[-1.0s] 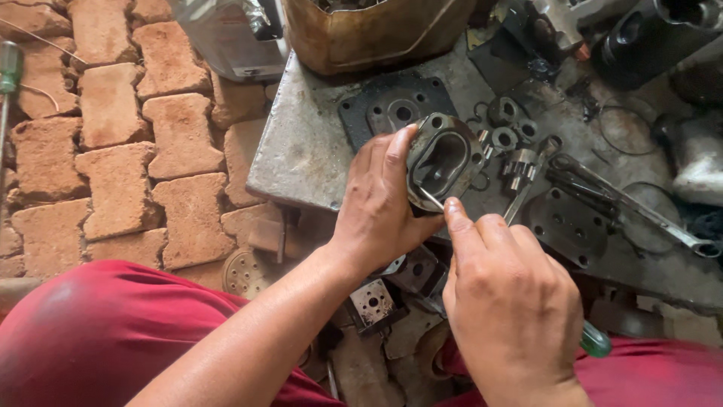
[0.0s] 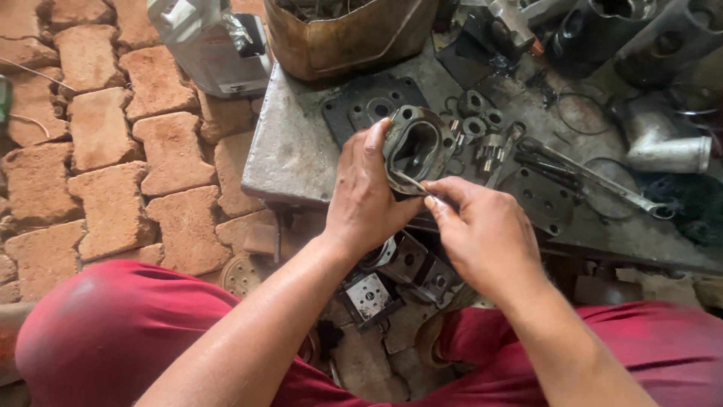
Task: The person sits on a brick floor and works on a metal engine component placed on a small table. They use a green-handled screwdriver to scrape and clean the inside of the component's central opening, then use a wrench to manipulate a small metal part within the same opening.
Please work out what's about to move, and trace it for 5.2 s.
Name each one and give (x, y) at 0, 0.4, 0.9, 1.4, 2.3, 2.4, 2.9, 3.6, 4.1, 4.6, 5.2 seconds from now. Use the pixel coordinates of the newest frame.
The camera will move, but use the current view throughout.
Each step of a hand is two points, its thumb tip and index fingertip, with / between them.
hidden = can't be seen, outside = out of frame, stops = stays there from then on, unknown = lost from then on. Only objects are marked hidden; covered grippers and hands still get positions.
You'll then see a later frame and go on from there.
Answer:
metal pump housing with oval opening: (417, 151) (416, 150) (416, 150) (409, 155) (410, 135) (387, 129) (350, 130) (364, 126) (374, 123) stops
green-handled screwdriver with yellow sleeve: (429, 196) (430, 190) (428, 190) (453, 140) (530, 174) (524, 173) (534, 144) (492, 161) (457, 215) (483, 163) (575, 89)
left hand: (423, 192)/(384, 116) (423, 192)/(384, 116) (421, 196)/(384, 116) (425, 199)/(384, 118) (421, 160)/(378, 106) (357, 117)/(366, 107) (314, 117)/(333, 114) (397, 159)/(325, 93) (402, 163)/(327, 94) (394, 166)/(319, 95) (396, 164)/(316, 88)
right hand: (434, 204)/(431, 189) (434, 197)/(432, 181) (434, 199)/(427, 179) (433, 144)/(448, 131) (513, 176)/(521, 174) (509, 174)/(517, 173) (515, 145)/(525, 140) (477, 158)/(488, 153) (452, 181)/(452, 150) (512, 112)/(480, 101) (616, 68)/(581, 83)

